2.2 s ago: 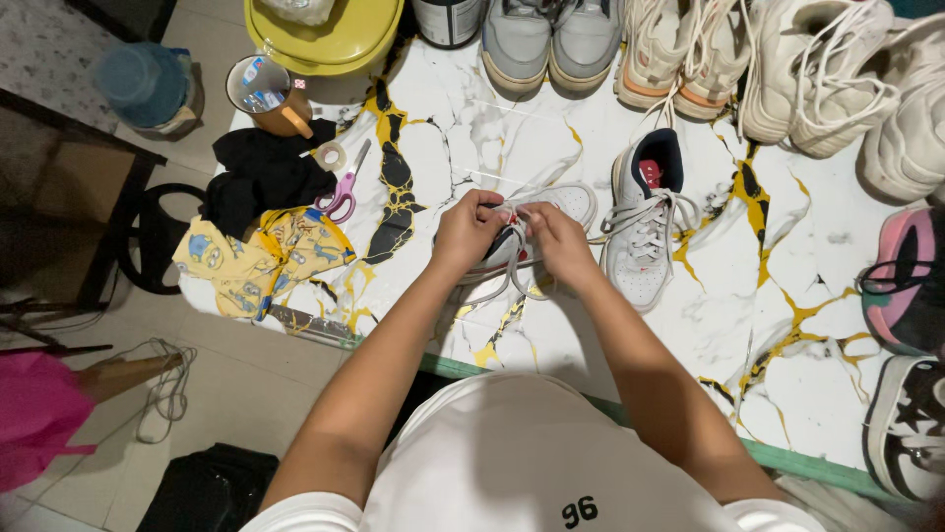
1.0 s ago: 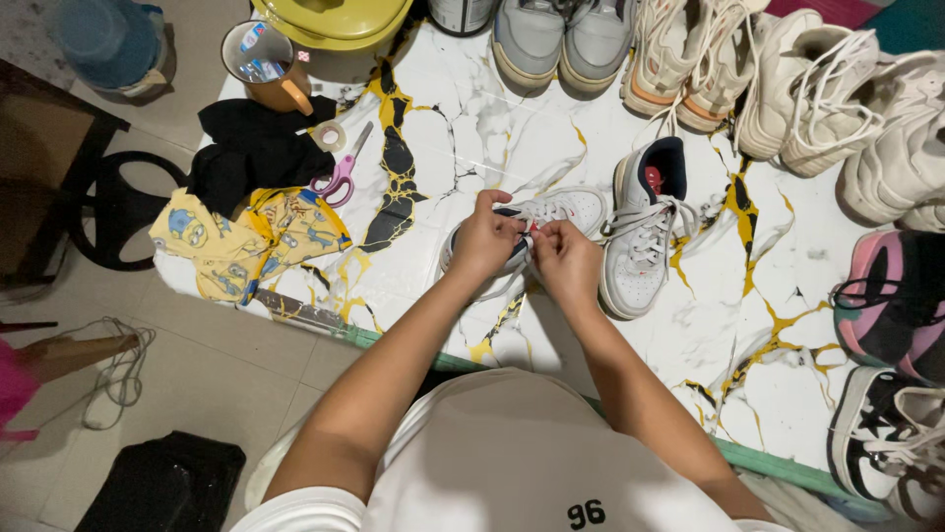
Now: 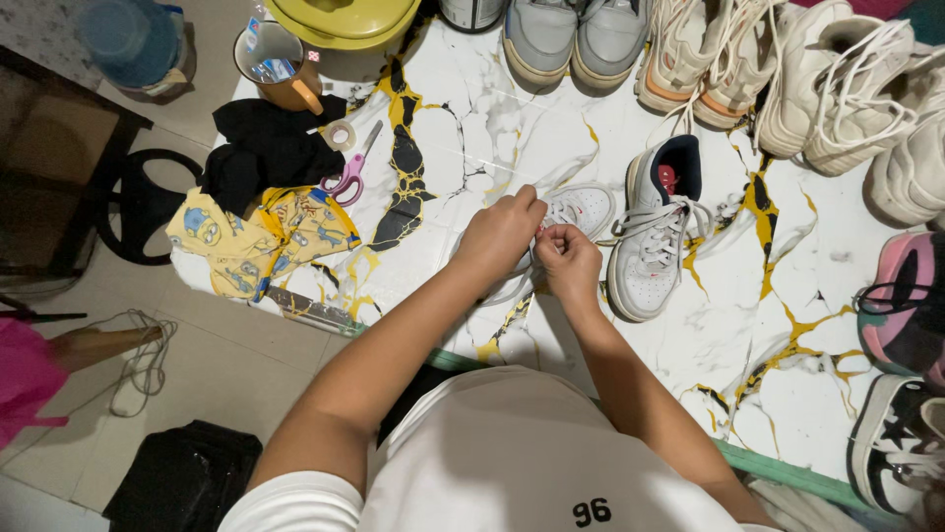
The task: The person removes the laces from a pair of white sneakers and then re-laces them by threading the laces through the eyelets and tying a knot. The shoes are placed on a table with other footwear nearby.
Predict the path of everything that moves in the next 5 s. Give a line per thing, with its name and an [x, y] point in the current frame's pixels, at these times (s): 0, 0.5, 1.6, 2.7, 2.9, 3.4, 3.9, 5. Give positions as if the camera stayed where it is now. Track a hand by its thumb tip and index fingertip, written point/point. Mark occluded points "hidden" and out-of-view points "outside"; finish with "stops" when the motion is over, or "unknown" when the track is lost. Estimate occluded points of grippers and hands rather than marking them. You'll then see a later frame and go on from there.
white sneaker with navy lining and red insole: [543, 226] [543, 223] [540, 225] [520, 242] stops
flat white sneaker lace: [540, 229] [540, 231] [534, 231] [510, 239] [511, 241] [509, 239] [506, 238] [528, 215]
left hand: [527, 228]/[531, 218] [525, 226]/[523, 213] [520, 235]/[523, 219] [490, 231]/[497, 222] [497, 232]/[498, 230] [500, 232]/[494, 228] [499, 232]/[493, 231] [506, 246]/[499, 225]
right hand: [541, 237]/[544, 238] [537, 231]/[539, 230] [530, 235]/[537, 226] [515, 248]/[514, 242] [519, 247]/[519, 243] [516, 248]/[517, 244] [511, 243]/[515, 243] [585, 152]/[576, 153]

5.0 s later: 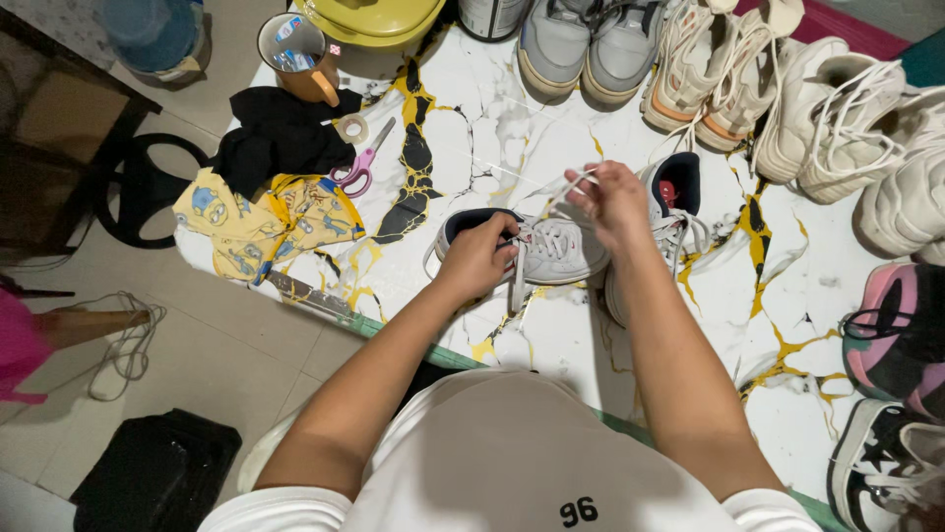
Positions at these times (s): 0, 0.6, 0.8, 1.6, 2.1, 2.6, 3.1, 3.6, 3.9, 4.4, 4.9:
white sneaker with navy lining and red insole: [529, 248] [519, 267] [521, 263] [526, 260] [528, 271] [526, 289] [519, 289] [522, 294] [524, 293] [534, 286] [530, 285]
flat white sneaker lace: [537, 225] [529, 251] [525, 248] [534, 243] [535, 253] [534, 267] [528, 266] [532, 275] [539, 273] [550, 267] [543, 263]
left hand: [515, 252]/[510, 232] [496, 243]/[513, 222] [504, 251]/[496, 232] [517, 253]/[508, 249] [512, 241]/[528, 223] [525, 254]/[525, 250] [513, 269]/[513, 255] [517, 279]/[515, 266] [532, 281]/[526, 268] [537, 271]/[517, 252] [518, 257]/[509, 257]
right hand: [596, 166]/[587, 167] [563, 222]/[578, 218] [535, 244]/[556, 236] [557, 245]/[566, 245] [559, 250]/[573, 208] [547, 275]/[552, 258] [578, 238]/[576, 236] [542, 277]/[544, 271] [545, 272]/[542, 269] [577, 249]/[587, 252] [582, 269]/[586, 273]

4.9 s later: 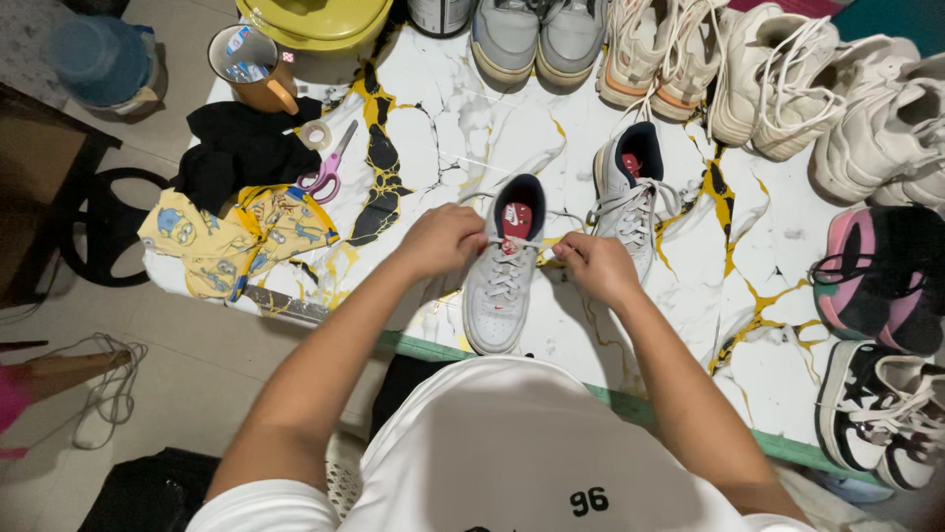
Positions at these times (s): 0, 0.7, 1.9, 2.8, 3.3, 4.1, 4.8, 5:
white sneaker with navy lining and red insole: [503, 267] [500, 257] [509, 242] [500, 246] [502, 243] [511, 243] stops
flat white sneaker lace: [514, 245] [523, 236] [529, 210] [528, 208] [514, 218] [528, 217] stops
left hand: [489, 242]/[481, 243] [508, 223]/[509, 238] [519, 202]/[521, 210] [523, 194]/[526, 179] [462, 211]/[442, 203] [520, 223]/[499, 215] [507, 212]/[495, 223] [504, 209]/[489, 235]
right hand: [552, 247]/[557, 250] [586, 214]/[576, 231] [552, 207]/[545, 207] [537, 217]/[528, 222] [560, 224]/[577, 212] [546, 215]/[553, 228] stops

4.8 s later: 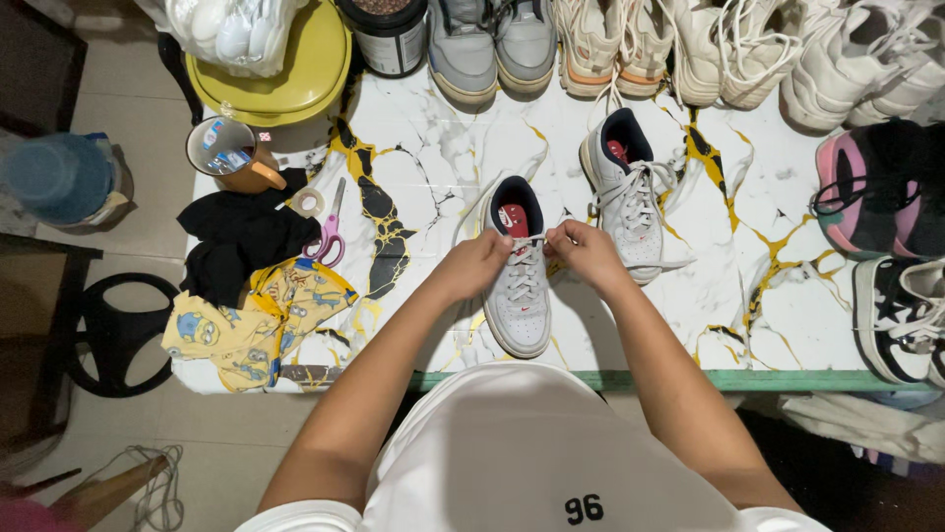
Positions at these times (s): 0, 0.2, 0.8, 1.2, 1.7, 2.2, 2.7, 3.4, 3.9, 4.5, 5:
left hand: [507, 243]/[497, 255] [503, 240]/[494, 268] [508, 257]/[503, 247] [506, 246]/[509, 265] [492, 227]/[503, 237] [514, 226]/[520, 233] [512, 226]/[517, 232] [519, 233]/[526, 225] [520, 251]/[513, 234] [515, 266]/[502, 246] [512, 254]/[511, 261]
right hand: [550, 234]/[552, 248] [547, 236]/[552, 251] [541, 240]/[548, 245] [538, 240]/[544, 251] [570, 214]/[563, 230] [565, 229]/[562, 237] [548, 247]/[547, 249] [554, 234]/[542, 234] [535, 248]/[534, 242] [526, 269]/[529, 261] [527, 263]/[529, 253]

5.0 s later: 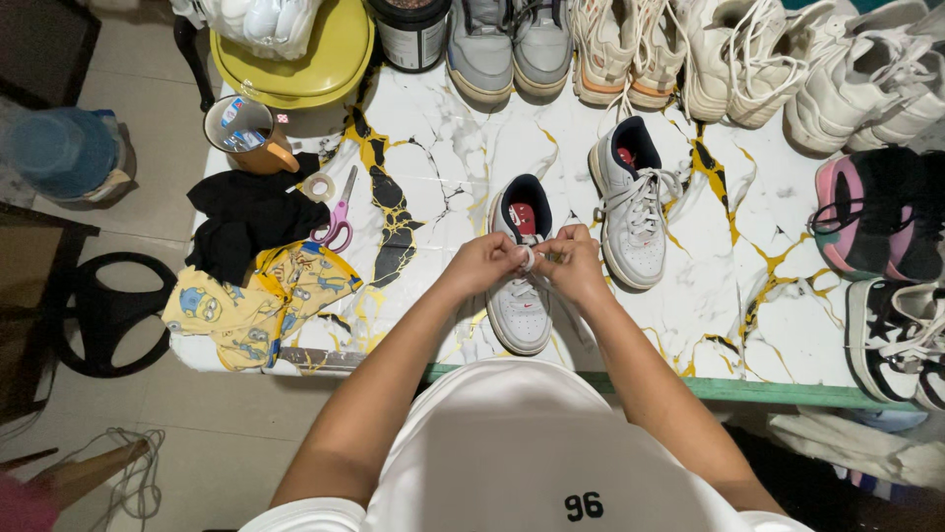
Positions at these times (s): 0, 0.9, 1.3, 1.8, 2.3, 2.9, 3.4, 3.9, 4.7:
white sneaker with navy lining and red insole: [520, 267] [521, 264] [521, 264] [521, 264] [521, 264] [521, 264] [542, 251] [626, 215] [776, 192]
white sneaker with navy lining and red insole: [631, 201] [631, 201] [631, 201] [631, 201] [631, 201] [631, 201] [641, 193] [686, 209] [867, 188]
flat white sneaker lace: [527, 257] [531, 241] [530, 243] [530, 242] [533, 237] [530, 238] [556, 230] [632, 199] [754, 184]
left hand: [519, 252]/[517, 259] [498, 256]/[494, 254] [481, 232]/[479, 230] [469, 222]/[466, 223] [470, 218]/[475, 221] [473, 227]/[471, 197] [560, 247]/[546, 211] [632, 209]/[620, 176] [755, 188]/[748, 159]
right hand: [533, 262]/[535, 252] [573, 226]/[571, 238] [580, 221]/[579, 232] [582, 239]/[587, 249] [615, 207]/[613, 229] [586, 219]/[595, 198] [611, 198]/[644, 155] [659, 201]/[678, 178] [797, 203]/[827, 162]

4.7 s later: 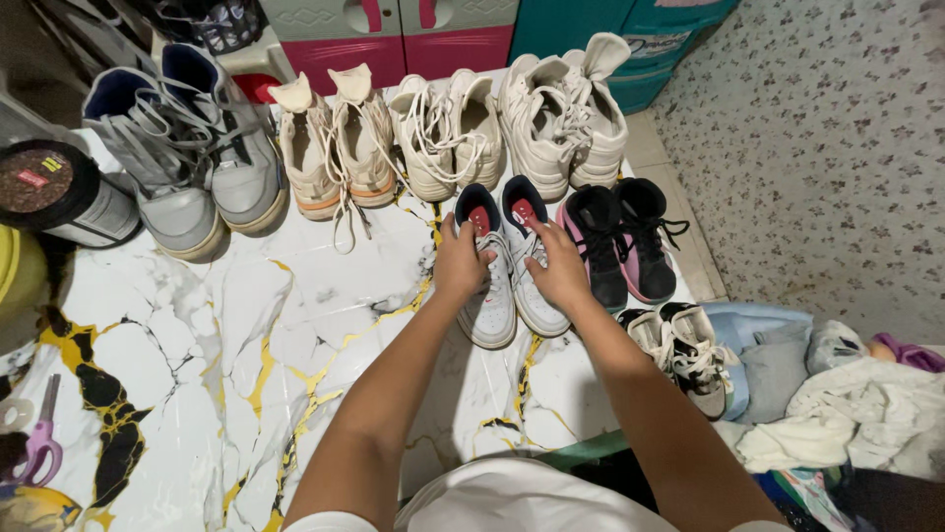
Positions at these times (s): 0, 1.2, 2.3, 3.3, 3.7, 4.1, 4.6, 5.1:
white sneaker with navy lining and red insole: [484, 269] [499, 255] [490, 240] stops
white sneaker with navy lining and red insole: [533, 259] [548, 245] [545, 232] stops
chunky off-white sneaker: [536, 127] [536, 127] [560, 95] [568, 20] [337, 251] [278, 381] [230, 437] [230, 437]
chunky off-white sneaker: [594, 115] [594, 115] [620, 90] outside [390, 187] [257, 300] [176, 354] [205, 359]
bundle of loose off-white shoelaces: hidden hidden hidden hidden hidden hidden [270, 349] [376, 270]
flat white sneaker lace: [492, 251] [504, 243] [496, 230] [496, 230] [496, 230] [496, 230] [496, 230] hidden
left hand: [493, 255]/[474, 231] [525, 283]/[476, 229] [583, 186]/[577, 131] [594, 101]/[607, 81] [408, 276]/[408, 257] [385, 363]/[365, 342] [242, 341]/[249, 319] [276, 371]/[277, 348]
right hand: [527, 262]/[534, 219] [546, 264]/[572, 215] [610, 158]/[639, 119] [662, 88]/[658, 71] [458, 220]/[435, 211] [361, 301]/[337, 298] [287, 367]/[265, 331] [387, 253]/[385, 246]

